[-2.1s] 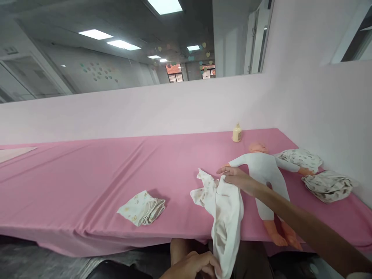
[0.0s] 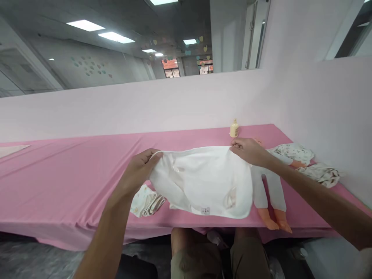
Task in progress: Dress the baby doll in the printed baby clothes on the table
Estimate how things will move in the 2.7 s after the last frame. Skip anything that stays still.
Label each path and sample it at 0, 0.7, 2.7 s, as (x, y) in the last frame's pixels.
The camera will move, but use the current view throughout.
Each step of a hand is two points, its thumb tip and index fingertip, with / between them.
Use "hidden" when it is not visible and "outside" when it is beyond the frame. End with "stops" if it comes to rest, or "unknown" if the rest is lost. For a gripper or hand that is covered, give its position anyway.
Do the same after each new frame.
printed long-sleeved baby shirt: (203, 181) (204, 163) (201, 215)
left hand: (164, 152)/(165, 157) (202, 128)/(202, 133) (154, 202)/(165, 197)
right hand: (231, 148)/(231, 150) (191, 202)/(182, 196) unknown

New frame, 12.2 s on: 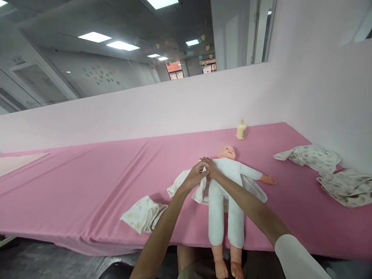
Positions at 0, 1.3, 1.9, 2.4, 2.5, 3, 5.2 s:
baby doll: (226, 178) (220, 182) (218, 183) (216, 185) (215, 184) (214, 186) (217, 182)
printed long-sleeved baby shirt: (199, 186) (244, 185) (236, 190) (236, 187) (236, 186) (235, 187) (236, 176)
left hand: (209, 173)/(209, 169) (237, 167)/(238, 162) (235, 166)/(235, 162) (233, 167)/(235, 162) (233, 169)/(235, 163) (232, 171)/(234, 166) (239, 172)/(238, 168)
right hand: (201, 167)/(198, 164) (276, 183)/(278, 191) (260, 188)/(253, 186) unknown

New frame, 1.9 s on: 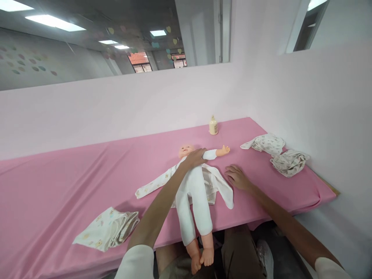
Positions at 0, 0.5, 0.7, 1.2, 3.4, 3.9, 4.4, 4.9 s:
printed long-sleeved baby shirt: (209, 182) (209, 179) (209, 179) (208, 180) (207, 170) (202, 174) (202, 174) (190, 179)
left hand: (206, 160)/(207, 156) (205, 162)/(206, 156) (204, 163)/(206, 158) (204, 166)/(206, 161) (212, 165)/(210, 162) (177, 180)/(171, 174) (171, 195)/(171, 195) (189, 195)/(188, 196)

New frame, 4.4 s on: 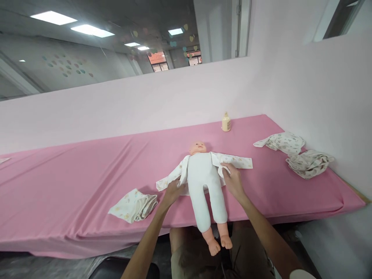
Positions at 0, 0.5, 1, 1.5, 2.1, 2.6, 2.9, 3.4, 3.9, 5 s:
printed long-sleeved baby shirt: (213, 167) (203, 170) (202, 174) (203, 171) (200, 171) stops
left hand: (185, 183)/(184, 183) (201, 184)/(200, 186) (191, 159)/(191, 161) (192, 156)/(194, 154) (194, 155)/(195, 155) (194, 155)/(196, 155) (194, 155)/(196, 154) (195, 156)/(197, 155) (195, 157)/(197, 157) (193, 157)/(195, 160)
right hand: (224, 169)/(220, 165) (211, 175)/(208, 175) (206, 159)/(206, 160) (206, 148)/(206, 154) (200, 151)/(199, 156) (200, 153)/(197, 156) (200, 153)/(197, 156) (200, 152)/(198, 155) (198, 154)/(197, 158) (196, 161)/(193, 157)

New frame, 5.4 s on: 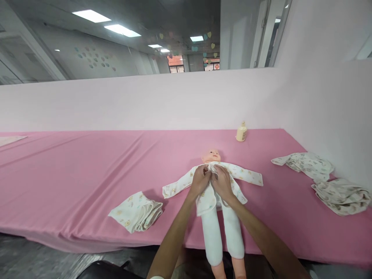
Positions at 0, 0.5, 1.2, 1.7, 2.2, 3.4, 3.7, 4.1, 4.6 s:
left hand: (209, 171)/(210, 170) (202, 177)/(205, 178) (208, 176)/(211, 175) (210, 175)/(213, 173) (211, 174)/(213, 174) (212, 179)/(216, 175) (213, 174)/(216, 177) (212, 174)/(213, 181) (211, 173)/(213, 178)
right hand: (215, 174)/(211, 167) (220, 175)/(217, 176) (216, 174)/(213, 174) stops

